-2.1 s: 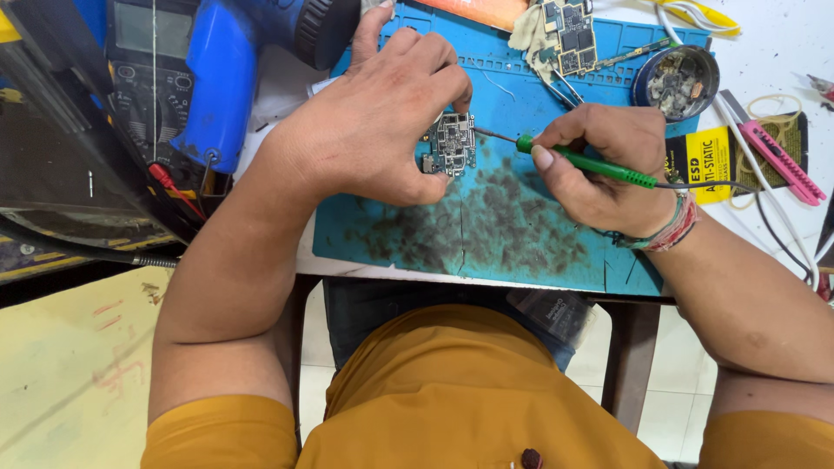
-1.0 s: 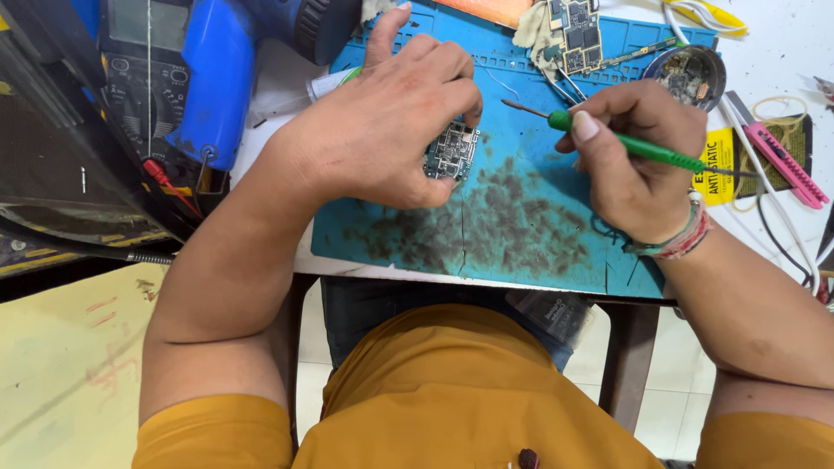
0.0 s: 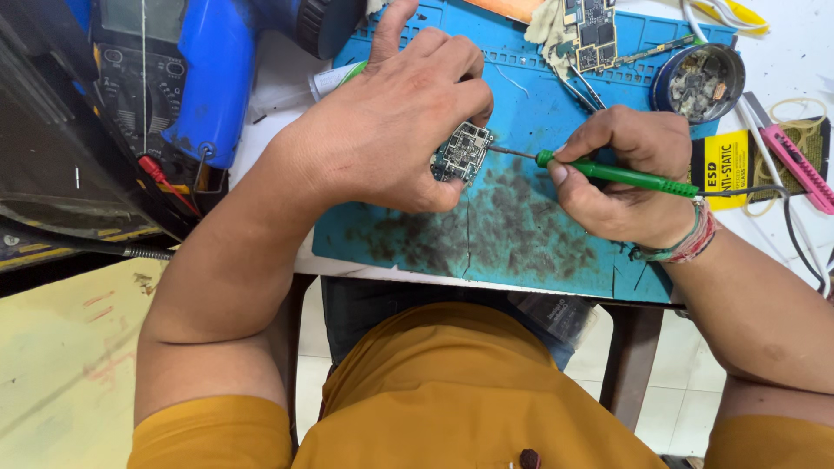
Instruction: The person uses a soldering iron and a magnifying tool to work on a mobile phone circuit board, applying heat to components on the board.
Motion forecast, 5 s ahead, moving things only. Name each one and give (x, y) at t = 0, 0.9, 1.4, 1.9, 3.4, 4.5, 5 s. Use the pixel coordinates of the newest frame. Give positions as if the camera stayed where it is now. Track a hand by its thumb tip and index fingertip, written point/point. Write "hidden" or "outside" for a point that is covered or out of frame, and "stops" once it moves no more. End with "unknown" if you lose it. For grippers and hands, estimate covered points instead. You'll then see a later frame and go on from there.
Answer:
right hand: (558, 164)/(571, 157) (557, 168)/(571, 161) (564, 156)/(580, 151) (566, 149)/(585, 147) (569, 155)/(588, 157) (568, 169)/(583, 165) (568, 164)/(580, 162)

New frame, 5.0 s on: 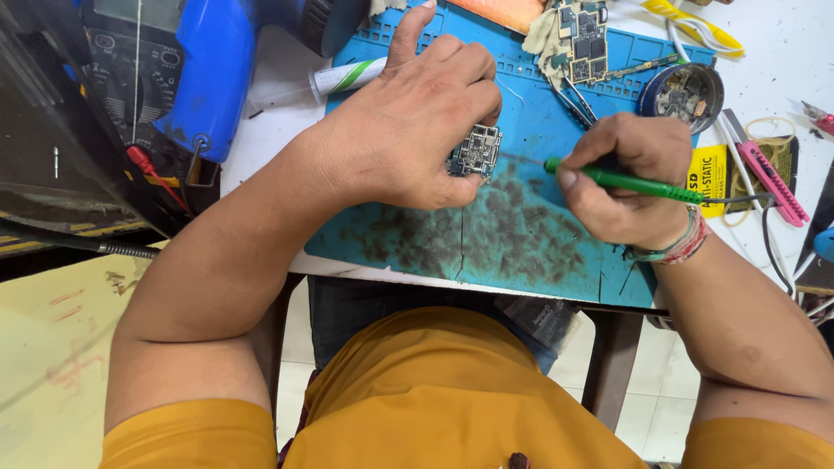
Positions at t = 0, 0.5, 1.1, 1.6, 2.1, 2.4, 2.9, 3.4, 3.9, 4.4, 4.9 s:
green soldering iron: (606, 179) (652, 160) (682, 160) (628, 180) (609, 171) (615, 171) (604, 195) (605, 189) stops
left hand: (473, 188)/(474, 124) (470, 190)/(464, 113) (481, 216)/(486, 135) (461, 188)/(479, 117) stops
right hand: (570, 168)/(581, 167) (619, 138)/(633, 136) (650, 136)/(672, 129) (592, 165)/(603, 161) (574, 161)/(588, 157) (580, 157)/(596, 153) (571, 188)/(580, 183) (568, 180)/(583, 173) stops

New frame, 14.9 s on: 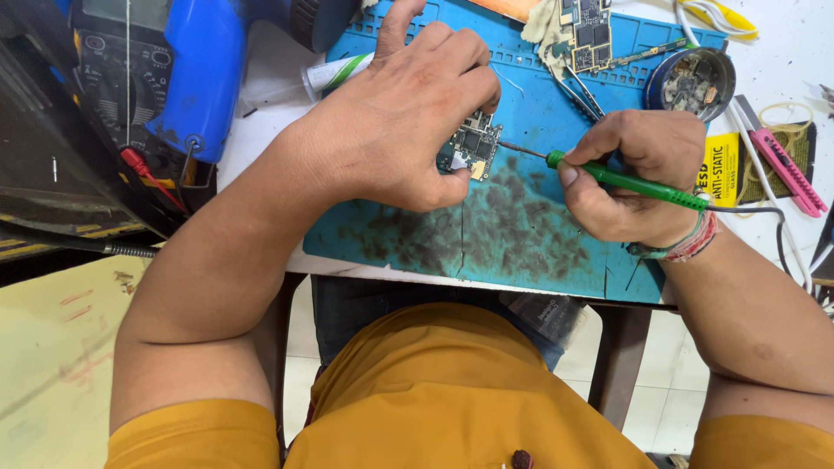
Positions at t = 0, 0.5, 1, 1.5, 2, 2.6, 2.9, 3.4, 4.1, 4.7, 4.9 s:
small phone circuit board: (470, 145) (470, 144) (469, 144) (469, 144) (470, 145) (469, 145) (469, 145) (468, 146) (469, 145) (463, 152) (460, 161)
green soldering iron: (607, 177) (607, 176) (609, 166) (609, 164) (608, 166) (610, 165) (610, 167) (603, 167) (638, 162) (704, 108) (695, 116)
left hand: (460, 178)/(476, 110) (460, 177)/(476, 109) (459, 176)/(478, 110) (459, 177)/(477, 111) (460, 178)/(476, 111) (461, 177)/(477, 113) (460, 178)/(477, 112) (460, 178)/(477, 112) (460, 179)/(474, 111) (463, 165)/(465, 131) (455, 204)/(461, 145)
right hand: (569, 164)/(585, 160) (570, 162)/(587, 160) (573, 152)/(590, 149) (572, 149)/(591, 147) (571, 151)/(589, 148) (572, 151)/(592, 146) (571, 151)/(590, 148) (568, 153)/(586, 149) (596, 141)/(612, 142) (701, 94)/(690, 107) (678, 104)/(675, 108)

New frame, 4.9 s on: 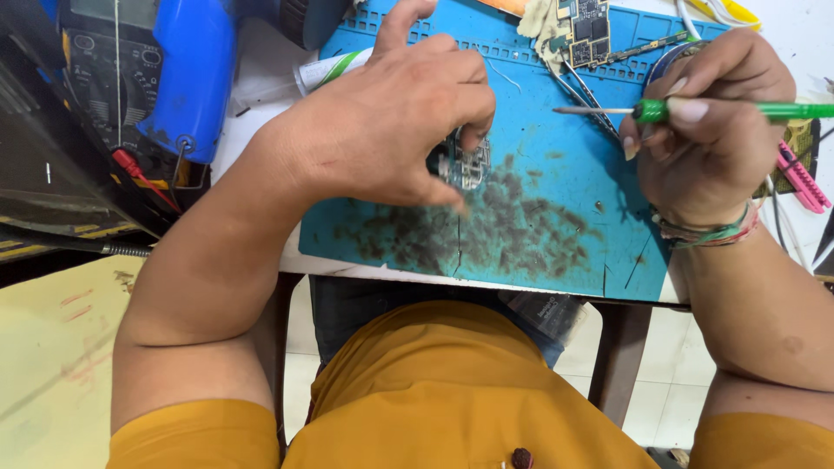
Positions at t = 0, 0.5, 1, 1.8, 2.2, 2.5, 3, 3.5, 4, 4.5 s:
green soldering iron: (704, 111) (620, 159) (617, 164) (618, 160) (619, 159) (617, 164) (619, 157) (614, 157) (612, 180) (611, 178)
right hand: (686, 98)/(683, 103) (577, 155)/(592, 160) (575, 159)/(589, 159) (578, 157)/(590, 156) (578, 157)/(592, 157) (574, 159)/(588, 160) (578, 151)/(593, 156) (575, 153)/(591, 150) (567, 181)/(580, 176) (568, 180)/(581, 175)

